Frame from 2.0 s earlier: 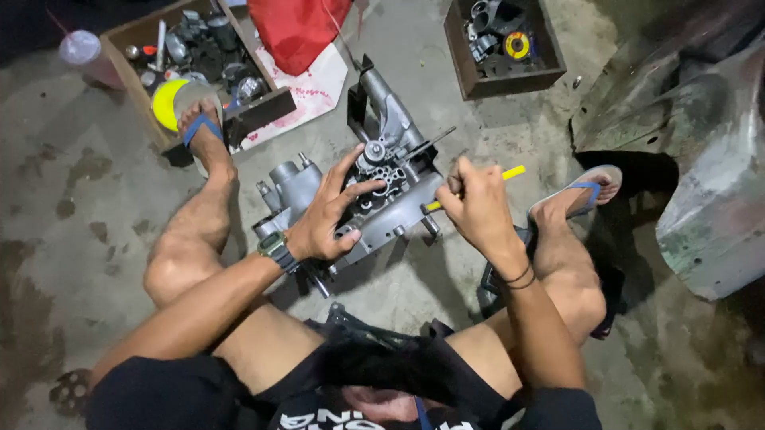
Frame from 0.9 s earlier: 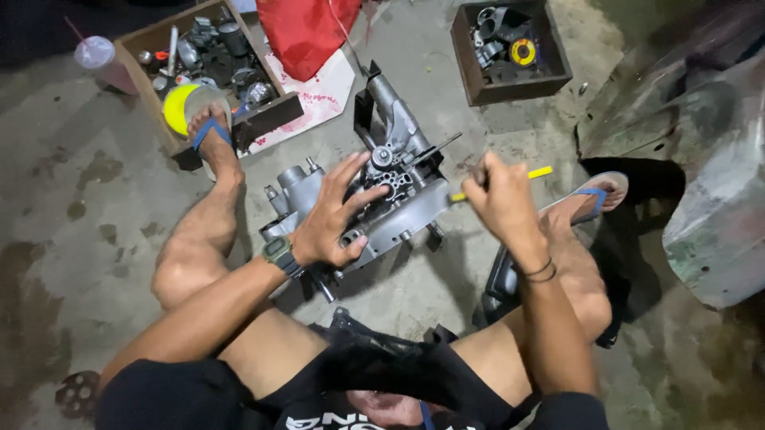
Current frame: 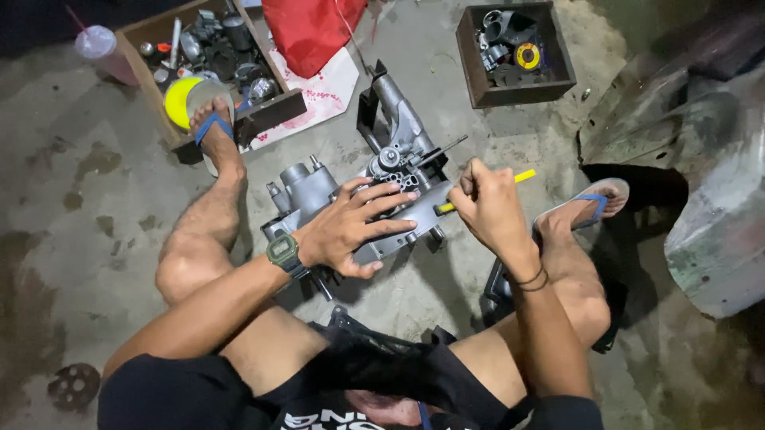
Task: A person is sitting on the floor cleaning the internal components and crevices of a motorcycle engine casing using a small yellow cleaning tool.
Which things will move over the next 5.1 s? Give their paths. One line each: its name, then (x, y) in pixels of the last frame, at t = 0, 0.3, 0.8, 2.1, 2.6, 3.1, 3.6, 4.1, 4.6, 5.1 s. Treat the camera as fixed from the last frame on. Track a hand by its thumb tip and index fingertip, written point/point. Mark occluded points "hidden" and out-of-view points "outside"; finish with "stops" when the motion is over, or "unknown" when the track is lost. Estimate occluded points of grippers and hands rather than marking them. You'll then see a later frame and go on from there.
small yellow cleaning brush: (485, 192) (485, 194) (488, 194) (505, 183) (503, 185) (491, 192) (478, 198) (488, 195) (499, 191) (503, 190)
left hand: (383, 266)/(415, 225) (384, 268)/(414, 230) (382, 265)/(405, 238) (409, 255)/(408, 234) (410, 254)/(404, 237) (406, 251)/(406, 233) (400, 246)/(403, 207) (405, 253)/(404, 234) stops
right hand: (456, 189)/(472, 193) (455, 194)/(469, 195) (456, 196)/(469, 196) (478, 182)/(492, 183) (476, 182)/(487, 184) (465, 193)/(475, 194) (450, 196)/(464, 199) (459, 194)/(470, 194) (469, 189)/(480, 189) (472, 186)/(487, 189)

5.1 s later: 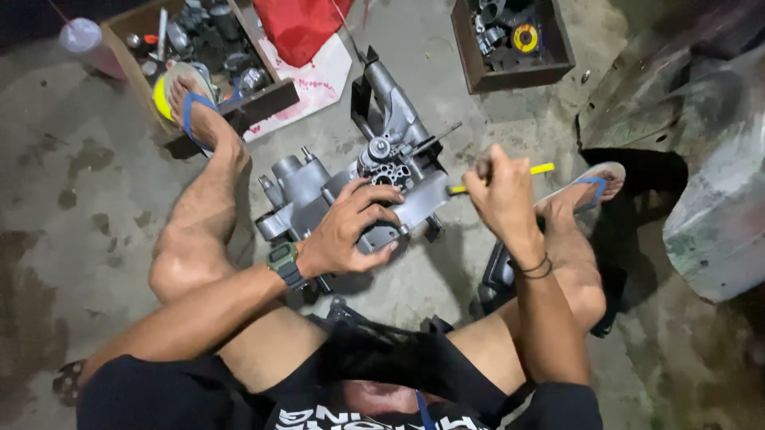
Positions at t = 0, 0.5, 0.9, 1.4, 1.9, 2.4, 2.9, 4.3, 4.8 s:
small yellow cleaning brush: (501, 178) (501, 172) (488, 180) (503, 163) (471, 168) (456, 163) (474, 144) (484, 184) (493, 180)
left hand: (397, 244)/(396, 222) (398, 241)/(398, 221) (394, 241)/(397, 210) (395, 242)/(397, 204) (393, 240)/(390, 203) (395, 241)/(385, 195) (398, 244)/(384, 190) (402, 247)/(408, 195) (400, 240)/(391, 206)
right hand: (470, 175)/(485, 177) (472, 167)/(484, 169) (455, 178)/(464, 176) (468, 157)/(479, 158) (428, 172)/(438, 166) (416, 174)/(425, 158) (436, 152)/(447, 139) (444, 181)/(460, 175) (453, 182)/(471, 170)

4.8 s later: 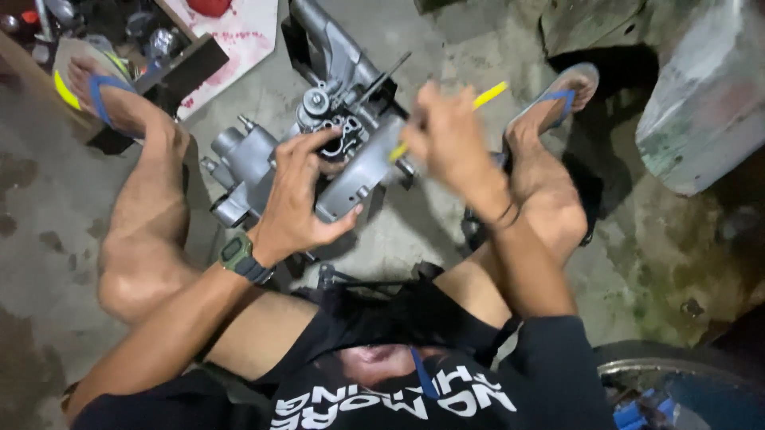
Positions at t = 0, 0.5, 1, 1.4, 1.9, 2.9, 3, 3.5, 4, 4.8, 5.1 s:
small yellow cleaning brush: (447, 121) (453, 103) (423, 126) (456, 106) (441, 126) (433, 112) (428, 119) (403, 102) (435, 122) (420, 128) (405, 130)
left hand: (358, 207)/(340, 173) (326, 196)/(303, 163) (342, 204)/(340, 156) (350, 204)/(345, 143) (345, 204)/(343, 148) (339, 212)/(337, 149) (325, 206)/(329, 145) (321, 197)/(316, 140) (332, 205)/(319, 147) (314, 134)/(316, 103) (320, 142)/(321, 104)
right hand: (404, 131)/(421, 113) (414, 106)/(429, 97) (386, 137)/(396, 126) (416, 111)/(431, 100) (404, 141)/(407, 122) (384, 125)/(394, 107) (372, 138)/(384, 116) (363, 123)/(369, 98) (369, 133)/(403, 113) (375, 151)/(391, 136) (368, 147)/(376, 130)

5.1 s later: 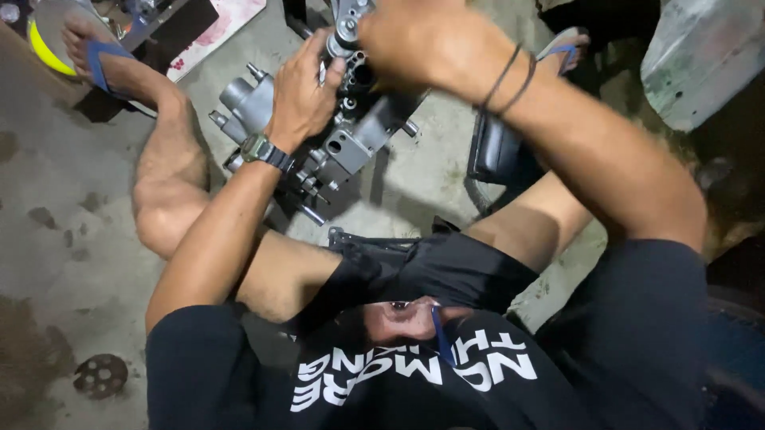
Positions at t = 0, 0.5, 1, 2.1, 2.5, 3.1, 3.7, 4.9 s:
small yellow cleaning brush: (429, 51) (402, 56) (396, 60) (447, 15) (441, 27) (436, 1) outside (456, 30)
left hand: (340, 62)/(334, 29) (337, 66)/(339, 34) (352, 69)/(340, 42) (359, 80)/(336, 48) (358, 81)/(339, 49) (368, 132)/(354, 79) (383, 149)/(376, 90) (381, 155)/(374, 94)
right hand: (389, 72)/(397, 53) (357, 89)/(374, 95) (359, 102)/(376, 104) (426, 52)/(426, 44) (407, 52)/(423, 56) (402, 39)/(416, 47) (400, 31)/(410, 31) (420, 64)/(431, 62)

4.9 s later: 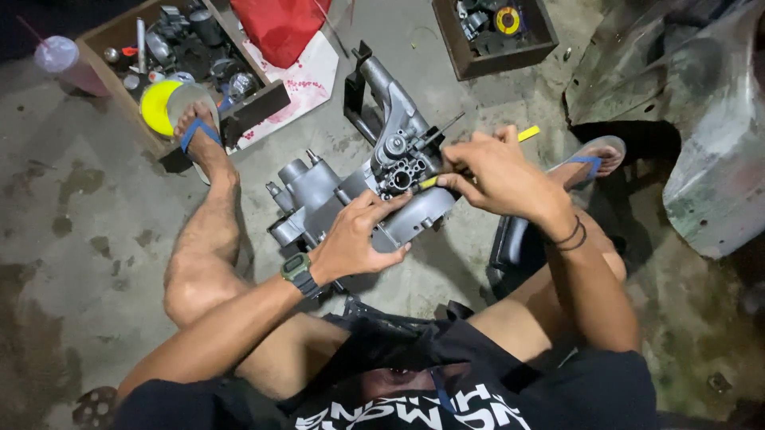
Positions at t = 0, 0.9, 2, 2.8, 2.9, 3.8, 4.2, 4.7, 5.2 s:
small yellow cleaning brush: (478, 158) (459, 175) (491, 157) (501, 151) (469, 175) (472, 170) (497, 146) (467, 167) (509, 155)
left hand: (404, 249)/(405, 199) (406, 247)/(401, 204) (403, 242)/(400, 202) (404, 242)/(400, 206) (405, 245)/(399, 207) (406, 243)/(404, 204) (403, 241)/(411, 210) (399, 240)/(409, 215) (396, 250)/(400, 203)
right hand: (446, 180)/(456, 178) (413, 185)/(440, 197) (449, 158)/(467, 165) (462, 148)/(479, 161) (428, 176)/(448, 193) (428, 174)/(446, 179) (457, 144)/(475, 158) (426, 168)/(444, 180) (466, 154)/(483, 163)

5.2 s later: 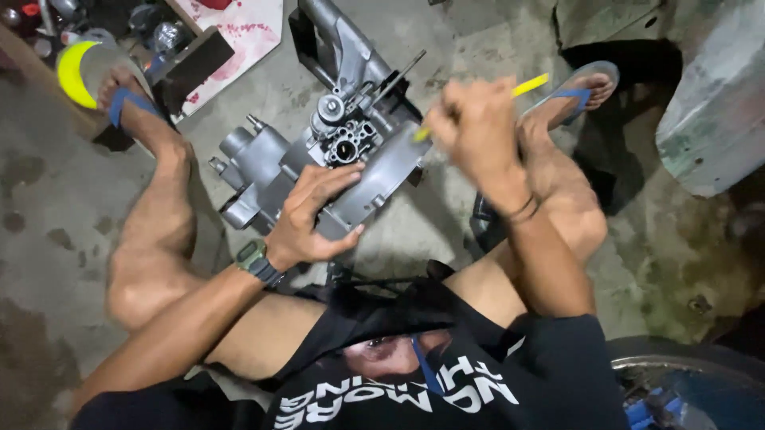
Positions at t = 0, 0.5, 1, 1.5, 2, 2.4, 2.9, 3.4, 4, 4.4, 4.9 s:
small yellow cleaning brush: (480, 107) (473, 116) (459, 130) (444, 145) (474, 113) (444, 143) (477, 110) (453, 135) (450, 145) (478, 120) (456, 148)
left hand: (361, 226)/(357, 175) (368, 226)/(362, 178) (365, 223)/(373, 195) (359, 223)/(370, 196) (358, 226)/(358, 177) (357, 225)/(359, 180) (355, 223)/(362, 188) (352, 224)/(364, 196) (352, 227)/(363, 195) (353, 225)/(359, 186) (351, 227)/(357, 186)
right hand: (432, 110)/(451, 119) (432, 112)/(451, 129) (405, 131)/(423, 140) (397, 147)/(417, 159) (432, 112)/(450, 127) (397, 147)/(417, 157) (439, 105)/(455, 123) (407, 134)/(427, 150) (405, 139)/(424, 161) (439, 106)/(455, 125) (410, 139)/(430, 150)

